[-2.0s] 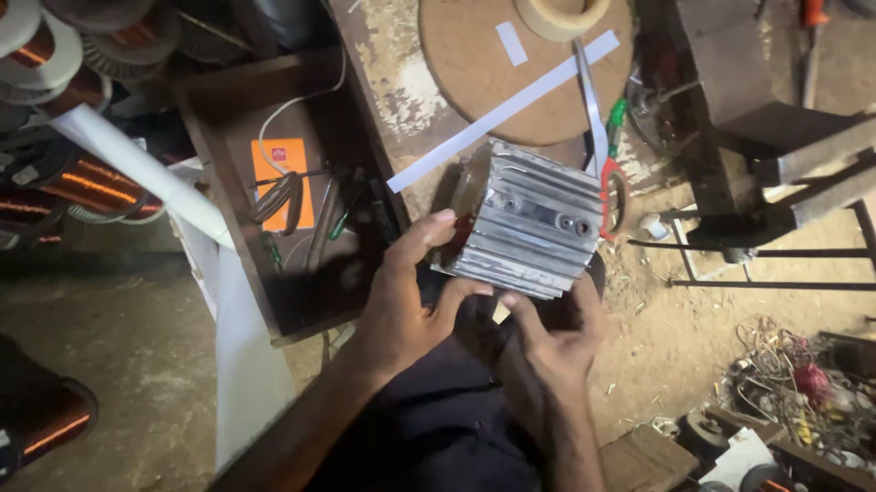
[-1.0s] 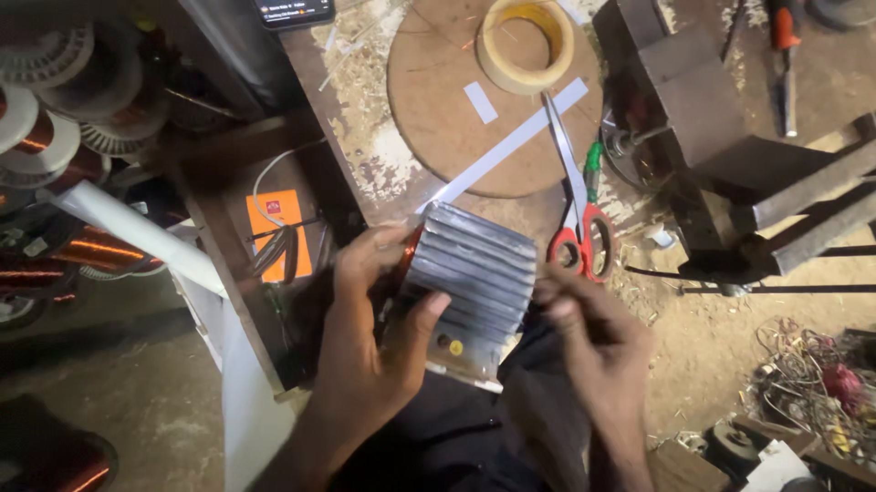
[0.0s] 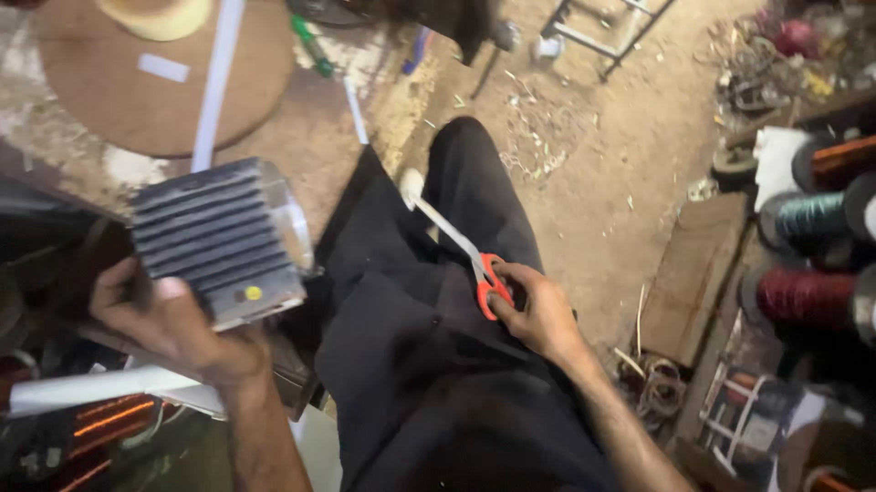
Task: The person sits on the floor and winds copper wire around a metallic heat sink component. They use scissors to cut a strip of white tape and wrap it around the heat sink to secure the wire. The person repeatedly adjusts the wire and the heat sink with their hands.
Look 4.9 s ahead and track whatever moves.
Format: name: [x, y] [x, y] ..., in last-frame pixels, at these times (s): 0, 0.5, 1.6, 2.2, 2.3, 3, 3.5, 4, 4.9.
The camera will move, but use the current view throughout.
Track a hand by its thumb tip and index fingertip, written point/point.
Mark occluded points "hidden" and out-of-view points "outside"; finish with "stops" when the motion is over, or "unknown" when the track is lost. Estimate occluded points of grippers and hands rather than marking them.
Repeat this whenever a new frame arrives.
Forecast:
finned metal motor housing: [222, 243] [222, 256] [178, 268] stops
red-handled scissors: [476, 262] [497, 242] hidden hidden hidden [503, 280] stops
bundle of copper wire coils: hidden hidden outside outside outside outside [247, 83] [230, 97] [282, 98]
left hand: [168, 278]/[133, 251] [194, 279]/[125, 258] outside outside outside outside outside outside [393, 190]/[323, 61]
right hand: [487, 290]/[494, 258] [528, 282]/[530, 245] outside outside outside outside [314, 87]/[328, 62] [258, 75]/[220, 35] [428, 156]/[408, 108]

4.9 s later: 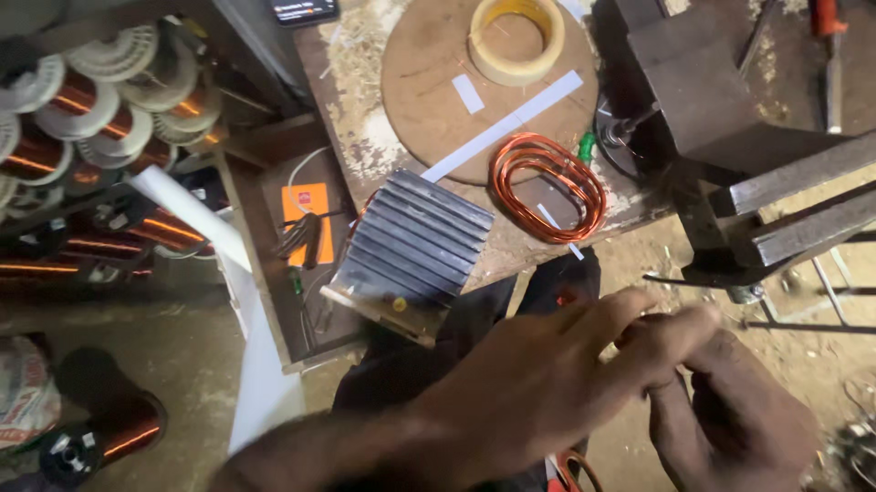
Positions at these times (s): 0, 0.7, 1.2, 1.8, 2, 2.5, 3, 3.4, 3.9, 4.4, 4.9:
single copper wire coil: [641, 328] [616, 317] [618, 303] [621, 306] [620, 299] [613, 309] [626, 308] [618, 275] [552, 294] [477, 289] [516, 307]
left hand: [637, 385]/[697, 299] [563, 295]/[578, 279] [562, 300]/[571, 349] [571, 302]/[575, 349] [567, 295]/[571, 343] [579, 301]/[571, 354] [579, 305]/[572, 358] [575, 295]/[570, 328] [498, 264]/[492, 323] [469, 247]/[465, 261] [482, 338]/[471, 295]
right hand: [644, 357]/[664, 319] [671, 308]/[652, 282] [650, 333]/[664, 318] [665, 349]/[624, 360] [629, 334]/[661, 336] [630, 337]/[590, 338] [619, 337]/[656, 335] [557, 346]/[533, 355] [641, 372]/[669, 354] [509, 305]/[515, 283] [534, 310]/[547, 295]

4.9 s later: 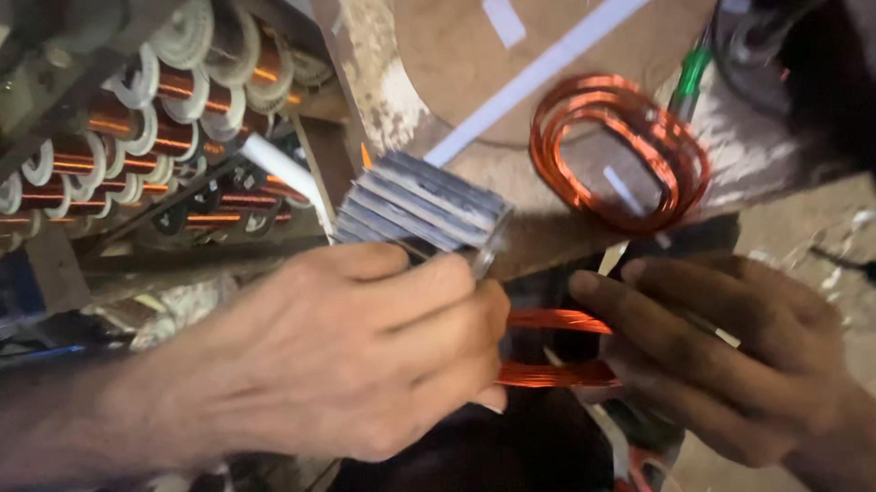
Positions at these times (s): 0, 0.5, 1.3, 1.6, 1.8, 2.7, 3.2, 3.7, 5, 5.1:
finned metal motor housing: [422, 216] [422, 216] [422, 216] [422, 216] [482, 267] [462, 267] [443, 268] [444, 263] [432, 279] [429, 280]
single copper wire coil: [550, 347] [537, 298] [538, 342] [489, 296] hidden hidden hidden hidden [486, 298] [484, 298]
left hand: [482, 397]/[474, 335] [462, 301]/[462, 272] [453, 279]/[463, 269] [330, 230]/[349, 209] [352, 262]/[375, 253] [409, 297]/[437, 265] [397, 274]/[425, 255] [396, 279]/[414, 243] [349, 296]/[356, 255] [346, 297]/[352, 254]
right hand: [588, 343]/[611, 326] [580, 330]/[597, 296] [591, 389]/[595, 342] [532, 333]/[534, 315] [524, 329]/[521, 301] [500, 326]/[492, 296] [485, 333]/[487, 280] [498, 316]/[498, 283] [518, 327]/[523, 297] [517, 337]/[521, 306]

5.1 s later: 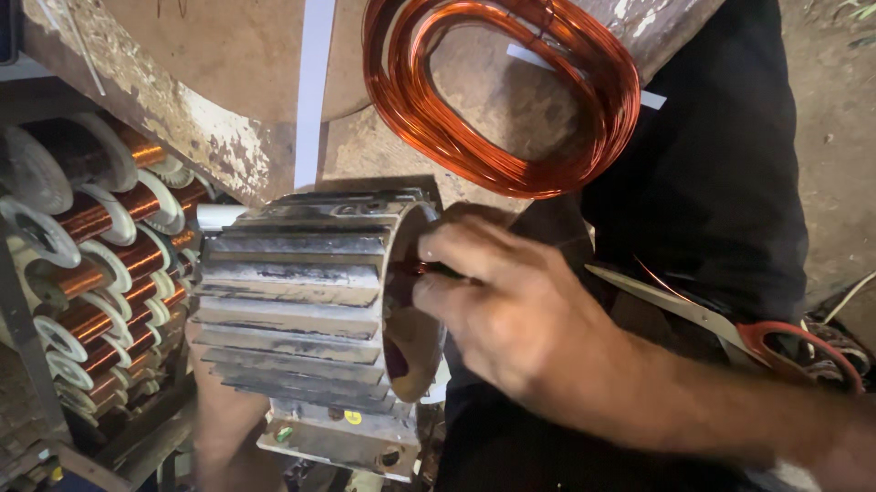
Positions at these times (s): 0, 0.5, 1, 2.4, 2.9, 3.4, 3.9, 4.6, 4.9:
finned metal motor housing: [318, 321] [306, 326] [305, 331] [264, 307] stops
red-handled scissors: [732, 332] [732, 332] [732, 332] [732, 332] [659, 299] [599, 272] [724, 259] [604, 337] [387, 340]
single copper wire coil: [418, 269] [396, 276] hidden [186, 321] stops
long white insulation strip: [313, 90] [313, 90] [313, 90] [214, 221] [177, 232] [177, 232] [200, 226] [191, 212] [199, 200]
short white insulation piece: outside outside outside outside [415, 376] [267, 297] [239, 248] [224, 248] [226, 246]
left hand: [291, 347]/[265, 303] [251, 320]/[250, 309] [283, 318]/[268, 283] [183, 309]/[184, 279] [308, 430]/[306, 400] [241, 330]/[240, 316] [203, 286]/[194, 259] [188, 292]/[181, 270] [184, 293]/[184, 267]
right hand: [444, 333]/[425, 299] [430, 346]/[417, 304] [428, 314]/[382, 297] [38, 96]/[70, 40] [451, 368]/[456, 358] [611, 309]/[613, 282] [724, 303]/[734, 276] [620, 378]/[624, 339] [431, 408]/[433, 354]

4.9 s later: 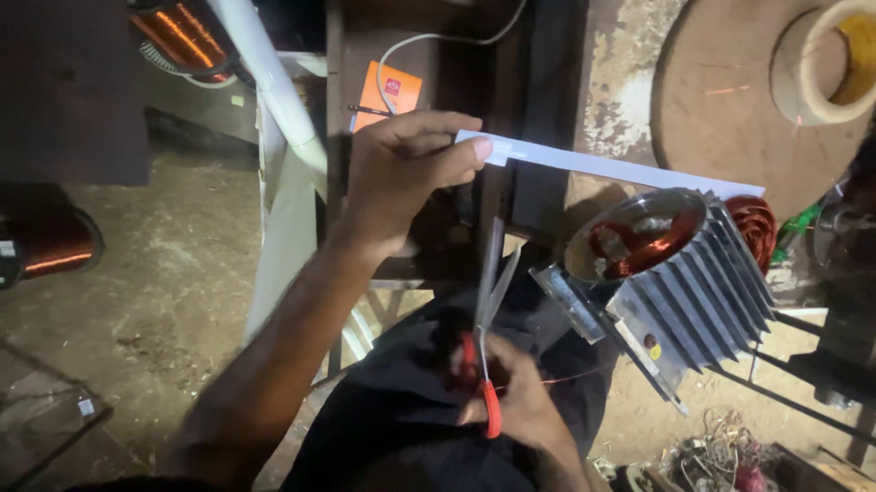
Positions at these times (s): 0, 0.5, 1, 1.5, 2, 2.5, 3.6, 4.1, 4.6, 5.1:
finned metal motor housing: [660, 290] [660, 290] [660, 290] [660, 290] [660, 290] [660, 290] [660, 290] [660, 290] [612, 306] [618, 315]
red-handled scissors: [483, 335] [472, 264] [476, 269] [545, 433] [576, 459] stops
single copper wire coil: [646, 246] [646, 246] [646, 246] [646, 246] [646, 246] [646, 246] [646, 246] [646, 246] [608, 306] [602, 306]
long white insulation strip: [609, 167] [609, 180] [616, 179] [617, 188] stops
short white insulation piece: [493, 153] [487, 163] [494, 163] [573, 100] [631, 71] stops
short white insulation piece: hidden hidden hidden [602, 140] [691, 176] outside outside [705, 452] hidden hidden
left hand: [477, 150]/[474, 124] [485, 159]/[479, 132] [493, 162]/[486, 135] [627, 126]/[607, 82] [673, 172]/[676, 141] [758, 477]/[852, 482] outside [685, 306]/[719, 295] [541, 223]/[567, 195] [519, 267]/[531, 239]
right hand: [456, 411]/[461, 366] [433, 310]/[447, 291] [436, 312]/[452, 306] [561, 468]/[565, 431] [649, 463]/[661, 439] outside [753, 491]/[803, 488] [700, 463]/[721, 455] [657, 386]/[671, 375] [666, 376]/[667, 370]

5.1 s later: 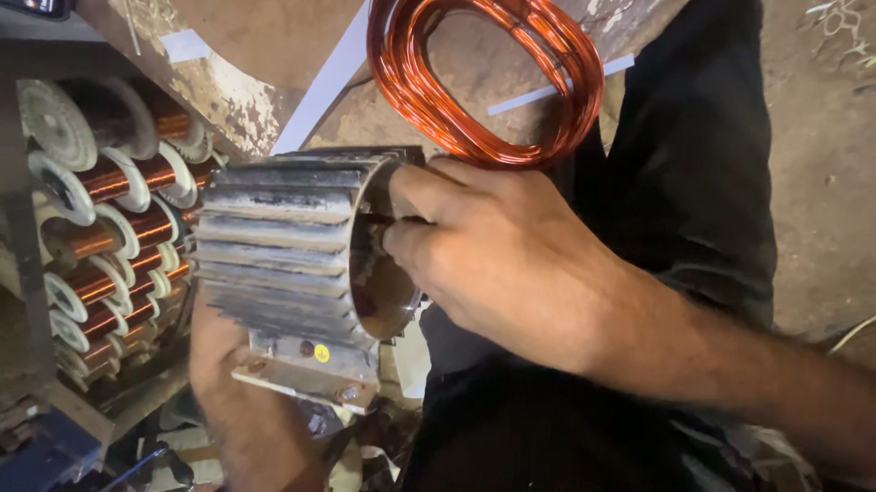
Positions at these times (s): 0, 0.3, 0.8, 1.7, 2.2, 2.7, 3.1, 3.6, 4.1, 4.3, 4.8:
finned metal motor housing: [308, 267] [302, 273] [311, 277] [315, 284] [305, 281] [319, 269] [353, 280] [379, 257] [385, 245] [345, 268] [306, 298]
single copper wire coil: [376, 225] [383, 230] [394, 237] [398, 252] [389, 244] [401, 236] [359, 232] [281, 224] [294, 228] [277, 231] [221, 284]
left hand: [273, 289]/[267, 256] [273, 292]/[269, 260] [274, 286]/[270, 256] [276, 267]/[273, 240] [281, 264]/[279, 239] [275, 254]/[273, 240] [302, 265]/[276, 262] [303, 251]/[294, 239] [312, 246]/[306, 241] [292, 250]/[265, 225] [252, 247]/[163, 216]
right hand: [411, 266]/[411, 255] [434, 267]/[399, 236] [411, 281]/[411, 258] [441, 299]/[405, 270] [444, 290]/[408, 263] [508, 254]/[444, 230] [443, 290]/[390, 262] [428, 268]/[386, 225] [456, 246]/[399, 204] [378, 262]/[333, 153] [366, 251]/[273, 192]

